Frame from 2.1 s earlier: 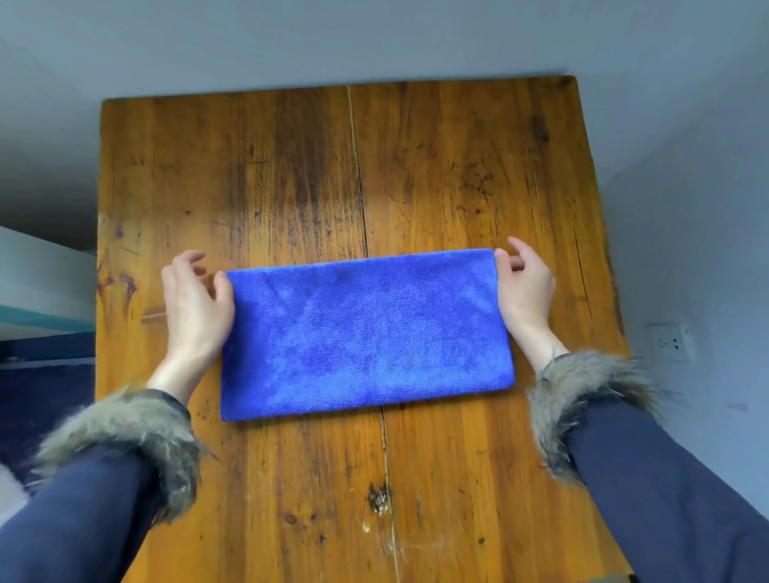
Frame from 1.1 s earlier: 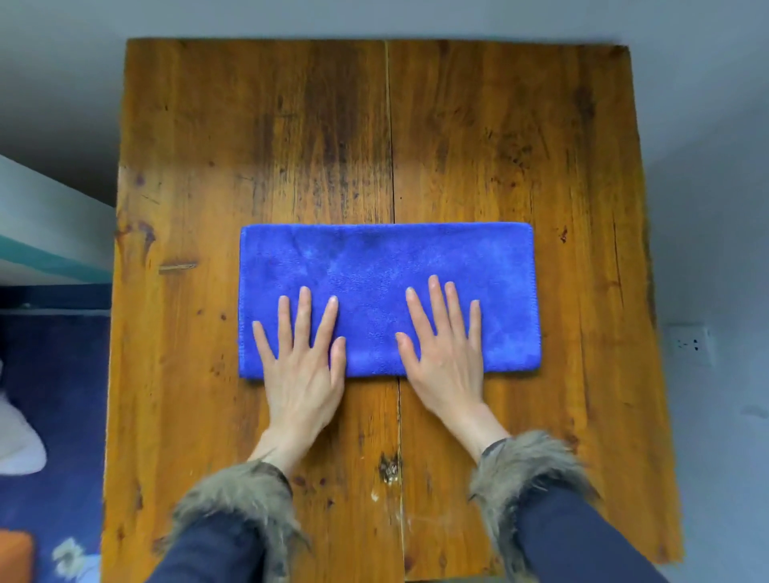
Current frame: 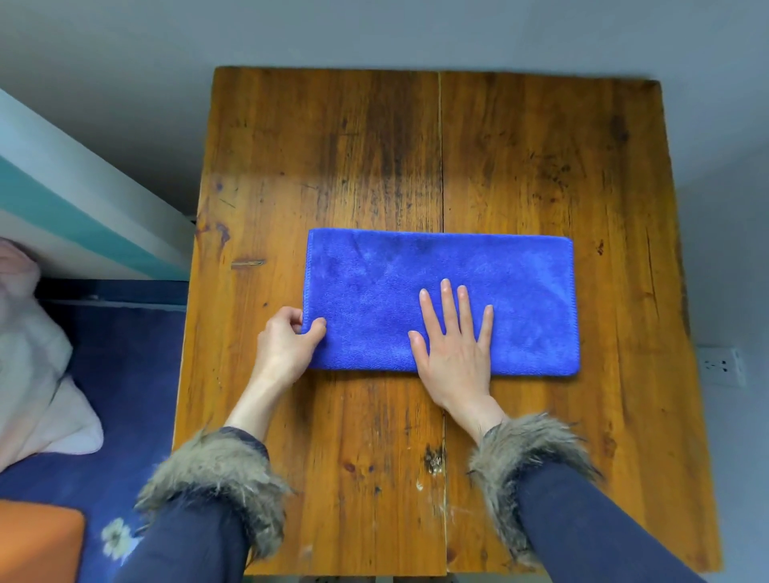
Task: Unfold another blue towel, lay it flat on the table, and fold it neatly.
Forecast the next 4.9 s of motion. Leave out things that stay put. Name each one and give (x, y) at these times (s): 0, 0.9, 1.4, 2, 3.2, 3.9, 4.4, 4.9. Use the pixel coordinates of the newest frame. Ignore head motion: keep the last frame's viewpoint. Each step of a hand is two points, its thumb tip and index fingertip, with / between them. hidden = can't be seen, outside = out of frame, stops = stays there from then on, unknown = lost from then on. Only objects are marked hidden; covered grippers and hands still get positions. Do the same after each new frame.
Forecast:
blue microfiber towel: (441, 302) (512, 301) (512, 311) (504, 308) (504, 308) (500, 309) (468, 377) (232, 572)
left hand: (322, 318)/(313, 323) (548, 306)/(540, 257) (562, 335)/(560, 306) (497, 333)/(490, 295) (468, 295)/(462, 256) (453, 313)/(435, 289) (416, 390)/(407, 363) outside
right hand: (415, 333)/(427, 290) (560, 360)/(547, 341) (574, 335)/(559, 339) (560, 307)/(563, 315) (568, 309)/(576, 280) (541, 300)/(542, 310) (511, 357)/(499, 351) (269, 503)/(275, 483)

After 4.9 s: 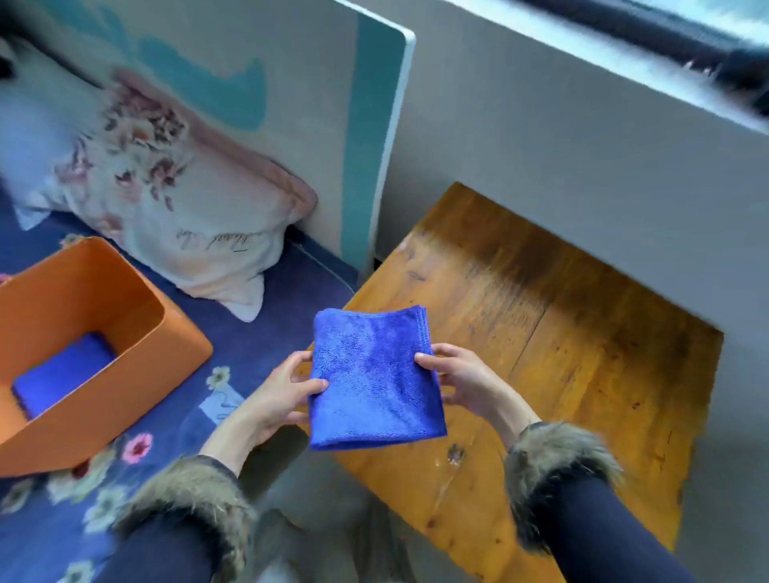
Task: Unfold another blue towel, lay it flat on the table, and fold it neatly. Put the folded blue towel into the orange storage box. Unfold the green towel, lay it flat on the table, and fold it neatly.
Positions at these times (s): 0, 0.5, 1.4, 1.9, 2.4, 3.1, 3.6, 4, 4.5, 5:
blue microfiber towel: (375, 377) (65, 411) (103, 337) (126, 332) (138, 335) (138, 335) (138, 335) hidden hidden hidden
left hand: (326, 384)/(327, 360) outside (74, 363)/(68, 355) (115, 364)/(102, 349) (146, 372)/(111, 331) (34, 329)/(25, 308) (129, 321)/(149, 279) outside/(373, 572) unknown
right hand: (413, 357)/(413, 356) (122, 366)/(114, 364) (128, 315)/(132, 315) (138, 329)/(132, 304) (180, 340)/(142, 316) (78, 301)/(78, 263) (188, 334)/(229, 294) outside unknown

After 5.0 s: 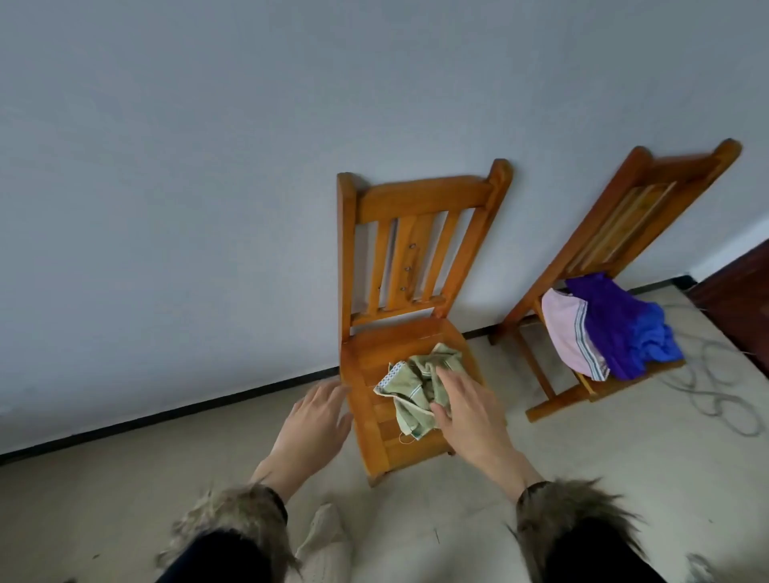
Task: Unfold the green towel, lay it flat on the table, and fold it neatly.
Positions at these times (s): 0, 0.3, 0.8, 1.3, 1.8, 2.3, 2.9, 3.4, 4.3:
green striped towel: (421, 387) (421, 387) (421, 387) (440, 368) (445, 335) (354, 293) outside hidden outside
left hand: (354, 407)/(351, 378) (374, 400)/(375, 382) (414, 421)/(427, 407) (437, 390)/(436, 393) (432, 283)/(433, 285) (286, 247)/(294, 251) unknown
right hand: (430, 396)/(438, 359) (443, 394)/(445, 371) (441, 422)/(442, 416) (452, 401)/(462, 401) (472, 297)/(467, 292) (414, 249)/(416, 236) outside unknown

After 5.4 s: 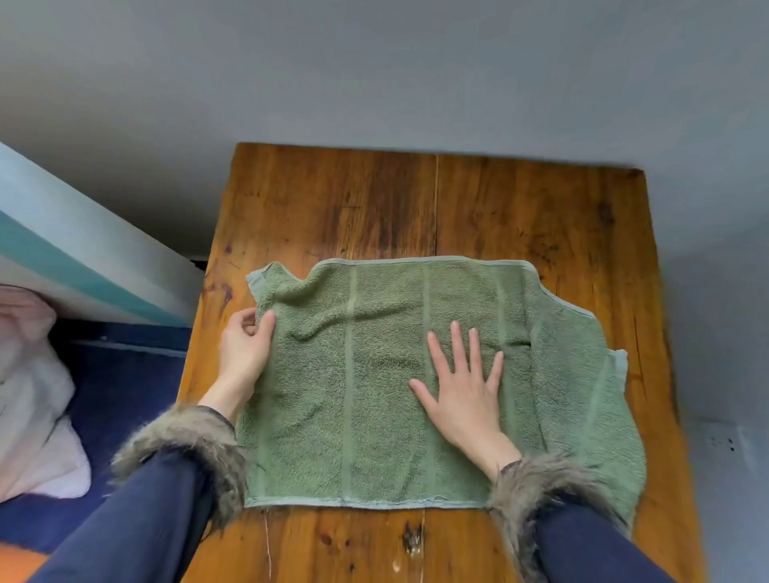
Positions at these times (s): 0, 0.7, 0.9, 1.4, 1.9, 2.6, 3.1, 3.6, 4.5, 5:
green striped towel: (430, 385) (436, 381) (434, 382) (426, 380) (428, 380) (422, 376) (414, 373) (418, 373) (413, 378) (413, 378)
left hand: (273, 310)/(256, 309) (278, 309)/(269, 288) (286, 307)/(277, 285) (221, 285)/(227, 280) (261, 331)/(249, 290) (224, 366)/(190, 352) (224, 381)/(213, 357) (206, 418)/(201, 407) (384, 390)/(385, 346) (479, 420)/(476, 375)
right hand: (411, 375)/(435, 327) (341, 356)/(361, 319) (342, 358)/(363, 319) (343, 357)/(365, 319) (343, 357)/(365, 319) (343, 356)/(364, 318) (343, 357)/(364, 319) (343, 357)/(364, 317) (429, 372)/(438, 334) (587, 390)/(600, 355)

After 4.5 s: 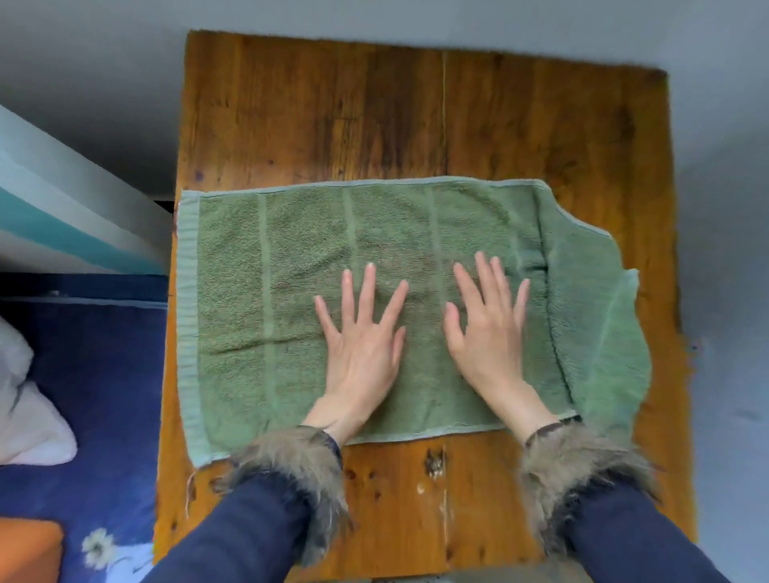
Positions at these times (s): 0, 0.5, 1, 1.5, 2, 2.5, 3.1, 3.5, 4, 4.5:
green striped towel: (427, 313) (427, 313) (446, 311) (450, 315) (450, 283) (511, 282) (473, 326) (409, 340) (374, 311) (359, 307)
left hand: (401, 326)/(400, 279) (499, 349)/(492, 305) (556, 368)/(571, 322) (556, 397)/(557, 356) (680, 276)/(707, 266) (662, 281)/(667, 285) (604, 244)/(604, 234) (426, 195)/(432, 186) (259, 336)/(257, 313) (326, 389)/(271, 330)
right hand: (450, 303)/(459, 263) (602, 312)/(615, 277) (676, 273)/(673, 270) (680, 238)/(663, 255) (670, 337)/(672, 322) (686, 395)/(682, 388) (702, 378)/(683, 375) (491, 384)/(490, 388) (292, 400)/(293, 397) (359, 359)/(383, 290)

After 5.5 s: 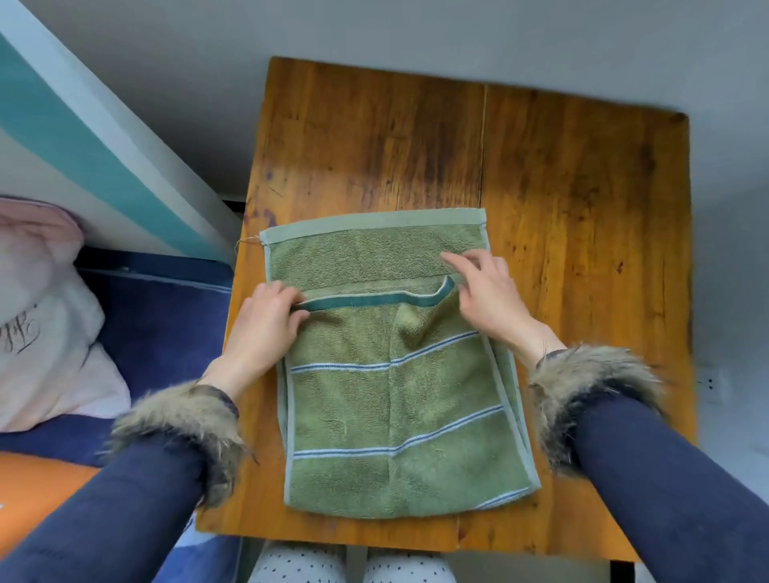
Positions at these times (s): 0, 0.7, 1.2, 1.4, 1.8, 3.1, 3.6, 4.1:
green striped towel: (394, 367) (399, 350) (395, 349) (395, 347) (395, 354) (607, 345) (550, 150) (507, 201)
left hand: (306, 307)/(299, 297) (262, 236)/(265, 236) (285, 239)/(280, 235) (286, 245)/(280, 244) (272, 236)/(267, 241) (120, 1)/outside outside (273, 236)/(288, 240)
right hand: (461, 286)/(442, 257) (485, 210)/(483, 208) (466, 212)/(468, 214) (462, 216)/(465, 217) (487, 214)/(489, 222) outside outside (754, 240)/(718, 242)

